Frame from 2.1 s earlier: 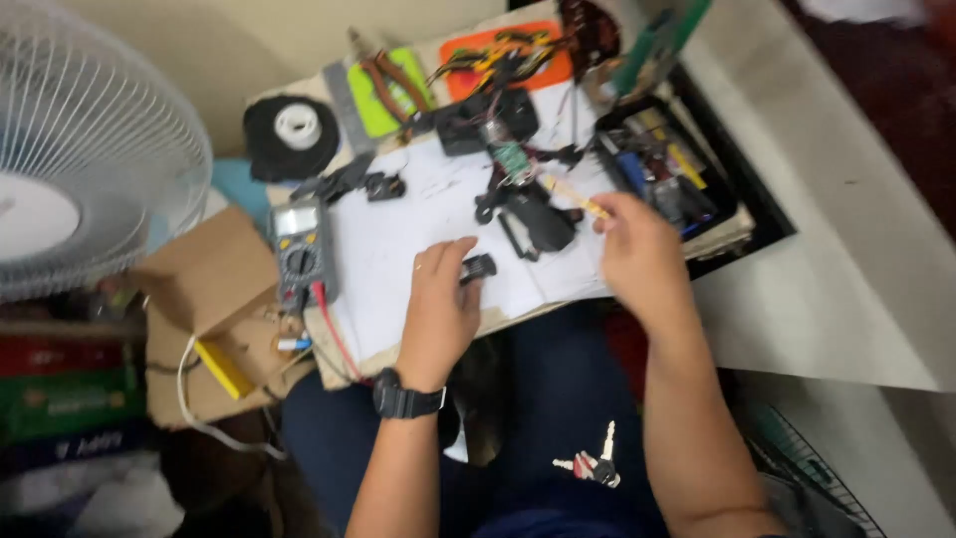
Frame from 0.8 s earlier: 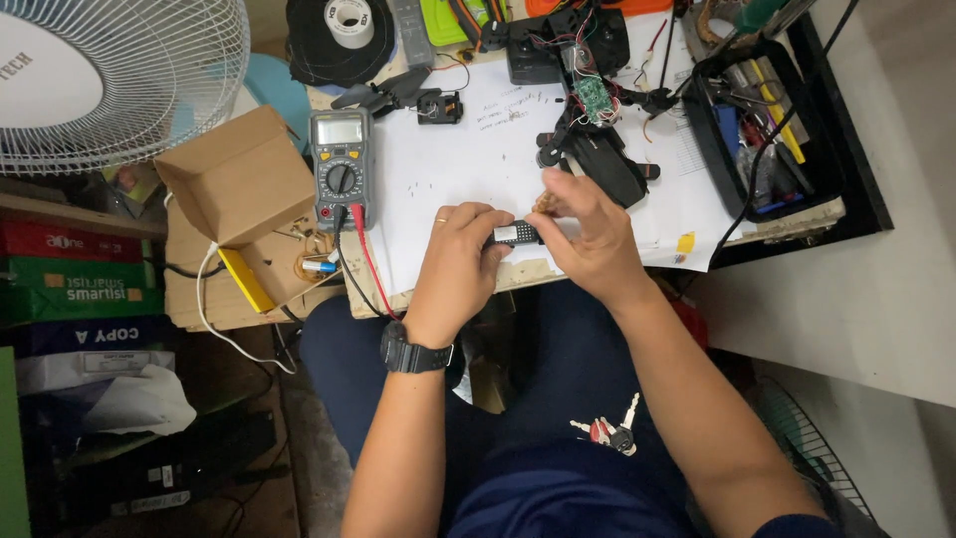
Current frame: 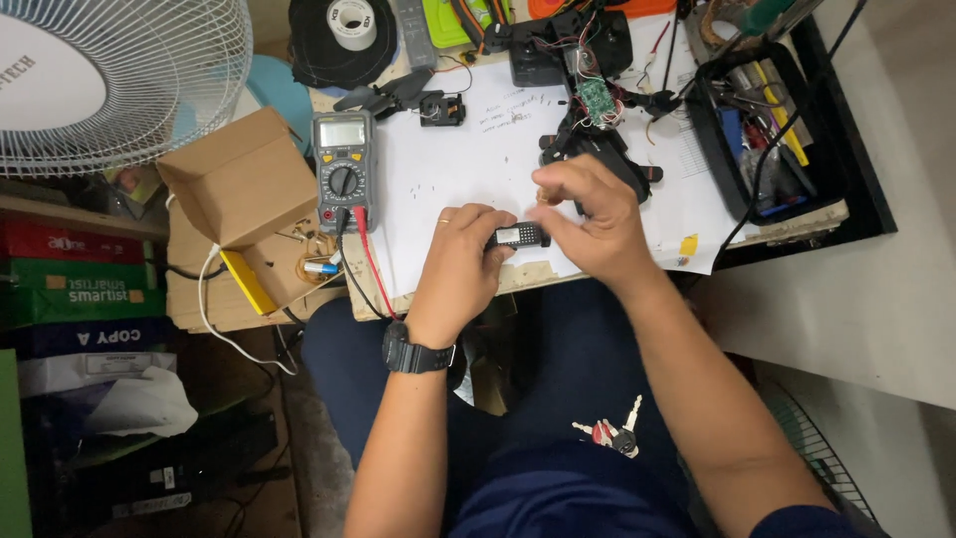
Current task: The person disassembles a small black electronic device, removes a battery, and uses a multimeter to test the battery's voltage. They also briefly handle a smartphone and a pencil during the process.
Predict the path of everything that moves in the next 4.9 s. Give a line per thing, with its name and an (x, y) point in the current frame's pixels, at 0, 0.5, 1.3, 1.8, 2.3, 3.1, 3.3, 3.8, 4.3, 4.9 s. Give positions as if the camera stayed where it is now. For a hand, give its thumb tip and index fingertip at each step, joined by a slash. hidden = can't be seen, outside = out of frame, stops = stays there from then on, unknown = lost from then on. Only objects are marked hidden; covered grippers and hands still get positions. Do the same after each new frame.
black drone battery pack with silver cell: (515, 236) (521, 238) (525, 238) (534, 243) (538, 242) (543, 244) (549, 243) (540, 242) (540, 242) (523, 245)
small gold precision screwdriver: (544, 196) (546, 191) (550, 191) (541, 198) (541, 194) (546, 192) (551, 187) (604, 183) (591, 203) (573, 210)
left hand: (508, 247)/(513, 220) (506, 249)/(511, 220) (513, 253)/(519, 218) (525, 250)/(526, 223) (522, 247)/(527, 225) (533, 228)/(530, 219) (531, 223)/(528, 219) (523, 192)/(518, 195) (512, 236)/(511, 203) (516, 255)/(517, 221)
right hand: (533, 209)/(536, 173) (535, 205)/(542, 164) (540, 201)/(548, 166) (526, 214)/(532, 177) (531, 207)/(524, 174) (535, 205)/(540, 166) (537, 204)/(548, 158) (604, 184)/(639, 140) (587, 210)/(618, 165) (566, 220)/(587, 178)

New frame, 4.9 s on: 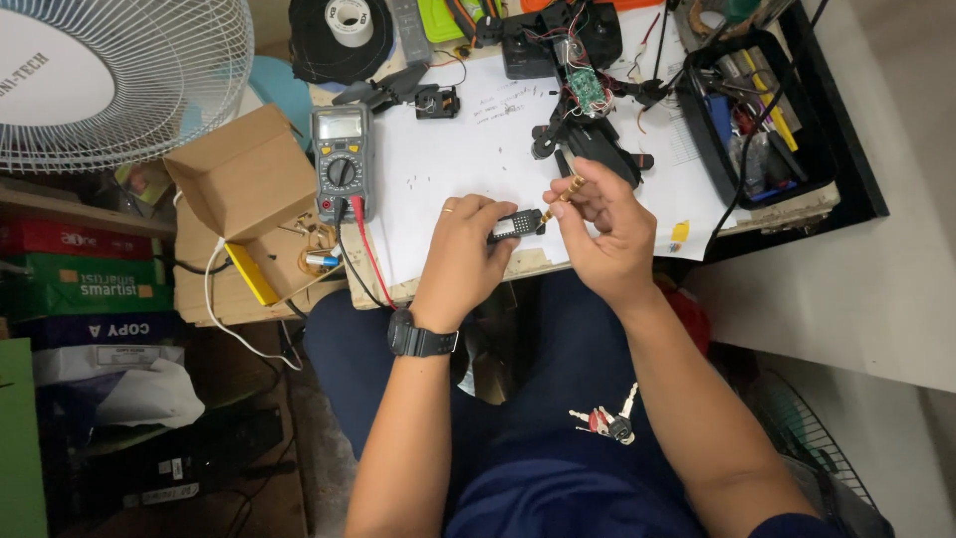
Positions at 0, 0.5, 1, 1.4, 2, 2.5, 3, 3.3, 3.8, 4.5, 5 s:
black drone battery pack with silver cell: (514, 226) (518, 223) (521, 221) (520, 221) (522, 224) (522, 225) (526, 226) (535, 223) (532, 221) (514, 228) (510, 229)
small gold precision screwdriver: (565, 194) (548, 212) (553, 210) (544, 210) (548, 206) (547, 206) (550, 206) (547, 212) (587, 200) (566, 188) (559, 185)
left hand: (511, 242)/(512, 209) (523, 238)/(528, 207) (525, 237)/(528, 207) (526, 234)/(527, 207) (525, 238)/(525, 209) (523, 238)/(524, 210) (525, 240)/(534, 215) (540, 234)/(541, 224) (539, 232)/(538, 228) (485, 167)/(482, 169) (495, 262)/(496, 203)
right hand: (558, 204)/(577, 162) (538, 220)/(541, 188) (538, 215)/(543, 191) (536, 215)/(529, 193) (537, 213)/(530, 186) (539, 213)/(532, 184) (546, 210)/(537, 180) (548, 215)/(538, 184) (583, 204)/(599, 168) (567, 213)/(551, 216) (531, 247)/(513, 206)

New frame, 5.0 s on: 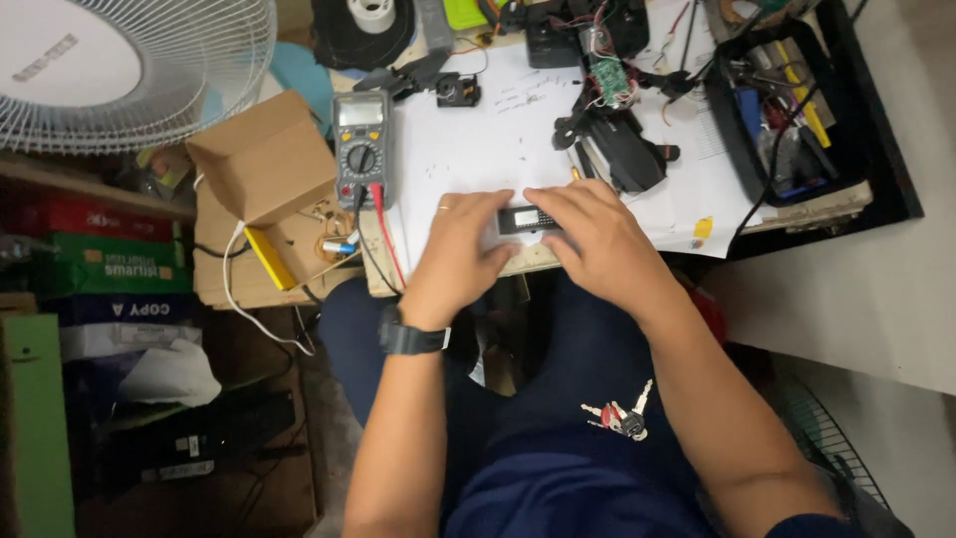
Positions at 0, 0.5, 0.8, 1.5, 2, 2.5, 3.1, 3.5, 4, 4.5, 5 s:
black drone battery pack with silver cell: (526, 220) (529, 204) (532, 210) (529, 208) (529, 207) (513, 204) (521, 192) (525, 194) (525, 194) (524, 192) (534, 173)
left hand: (509, 252)/(512, 193) (535, 226)/(516, 178) (537, 224)/(523, 183) (537, 225)/(523, 188) (536, 222)/(520, 189) (505, 197)/(522, 190) (525, 199)/(513, 168) (530, 209)/(516, 175) (534, 210)/(522, 179) (533, 205)/(520, 178) (501, 172)/(512, 173)
right hand: (547, 238)/(529, 196) (546, 233)/(549, 189) (551, 234)/(547, 205) (548, 233)/(550, 201) (545, 228)/(549, 198) (554, 220)/(547, 199) (536, 211)/(539, 173) (538, 223)/(530, 178) (537, 220)/(536, 182) (536, 224)/(537, 184) (557, 172)/(544, 159)

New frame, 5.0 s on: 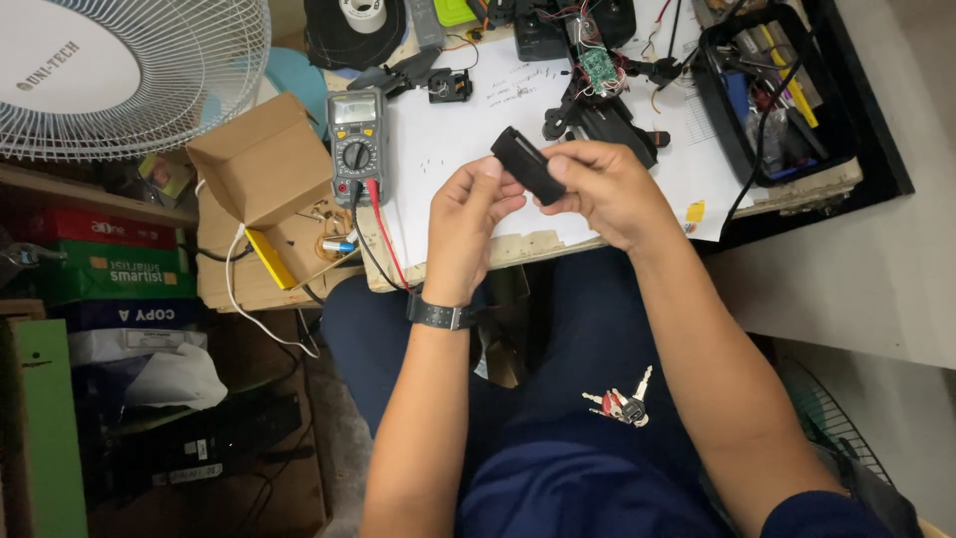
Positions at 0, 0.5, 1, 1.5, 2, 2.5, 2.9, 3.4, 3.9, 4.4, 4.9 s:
black drone battery pack with silver cell: (527, 166) (530, 167) (516, 181) (515, 171) (513, 172) (506, 179) (506, 175) (511, 178) (518, 182) (512, 188) (492, 189)
black perforated battery cover: hidden hidden hidden hidden hidden hidden hidden (514, 158) (525, 173) (537, 155) (541, 164)
left hand: (494, 165)/(506, 166) (505, 179)/(508, 163) (497, 174)/(518, 177) (498, 162)/(517, 170) (505, 179)/(513, 181) (503, 187)/(506, 182) (508, 185)/(509, 177) (517, 181)/(519, 162) (523, 197)/(512, 156) (509, 199)/(500, 152) (489, 202)/(480, 155)
right hand: (550, 164)/(537, 152) (554, 167)/(542, 155) (541, 189)/(529, 169) (543, 178)/(523, 157) (540, 192)/(517, 166) (538, 192)/(517, 181) (540, 191)/(521, 192) (548, 181)/(532, 177) (535, 195)/(536, 162) (559, 171)/(553, 155) (569, 170)/(567, 164)

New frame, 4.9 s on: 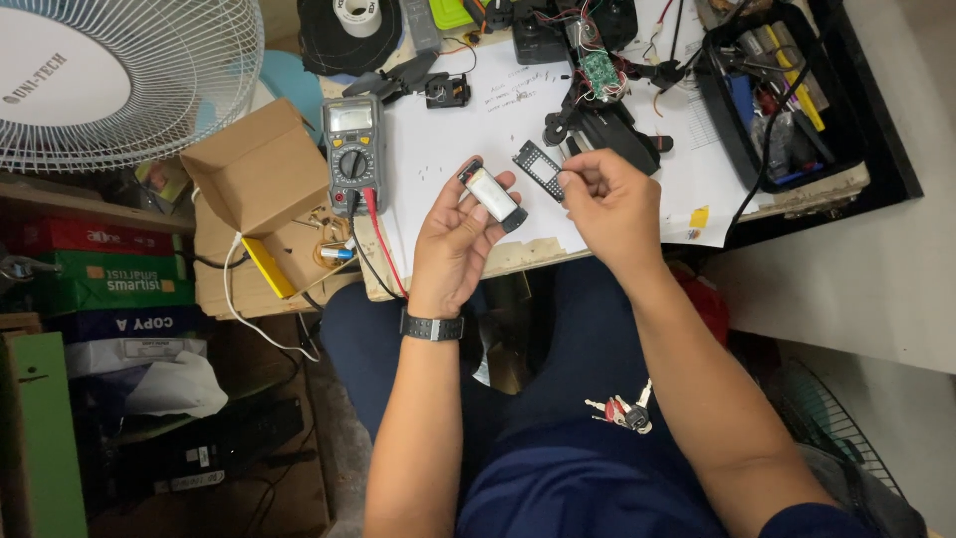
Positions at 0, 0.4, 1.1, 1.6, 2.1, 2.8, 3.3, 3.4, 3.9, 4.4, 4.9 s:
black drone battery pack with silver cell: (491, 196) (484, 194) (498, 196) (498, 199) (500, 201) (497, 198) (496, 203) (494, 203) (497, 204) (503, 205) (557, 140)
left hand: (488, 209)/(479, 160) (478, 208)/(469, 161) (504, 217)/(477, 173) (502, 212)/(481, 168) (504, 211)/(480, 172) (505, 218)/(476, 178) (505, 222)/(476, 184) (506, 222)/(478, 184) (505, 221)/(476, 185) (506, 225)/(481, 196) (553, 161)/(535, 153)
right hand: (570, 176)/(567, 169) (577, 174)/(578, 170) (517, 215)/(511, 187) (523, 208)/(505, 187) (526, 205)/(510, 186) (524, 211)/(534, 173) (519, 219)/(508, 200) (521, 219)/(508, 204) (522, 218)/(509, 210) (520, 221)/(531, 183) (565, 163)/(591, 140)

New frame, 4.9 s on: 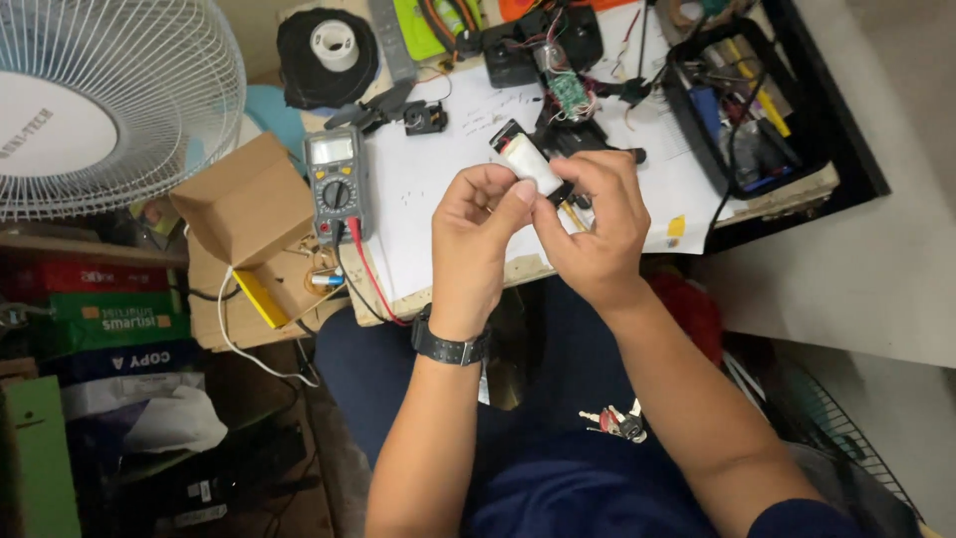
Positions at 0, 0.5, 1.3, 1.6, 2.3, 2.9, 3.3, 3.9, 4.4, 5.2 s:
black drone battery pack with silver cell: (529, 163) (531, 155) (547, 124) (542, 135) (555, 133) (554, 134) (556, 130) (568, 152) (532, 180) (502, 205)
left hand: (526, 184)/(510, 176) (528, 167)/(516, 172) (553, 155)/(537, 137) (533, 162)/(535, 146) (543, 156)/(537, 142) (543, 163)/(535, 120) (535, 164)/(528, 126) (564, 196)/(525, 131) (552, 223)/(499, 159) (501, 225)/(492, 204)
right hand: (538, 185)/(559, 163) (549, 201)/(574, 161) (546, 175)/(566, 135) (552, 173)/(565, 150) (569, 172)/(578, 159) (568, 169)/(582, 135) (578, 169)/(582, 136) (627, 165)/(576, 110) (555, 204)/(543, 171) (561, 231)/(552, 217)

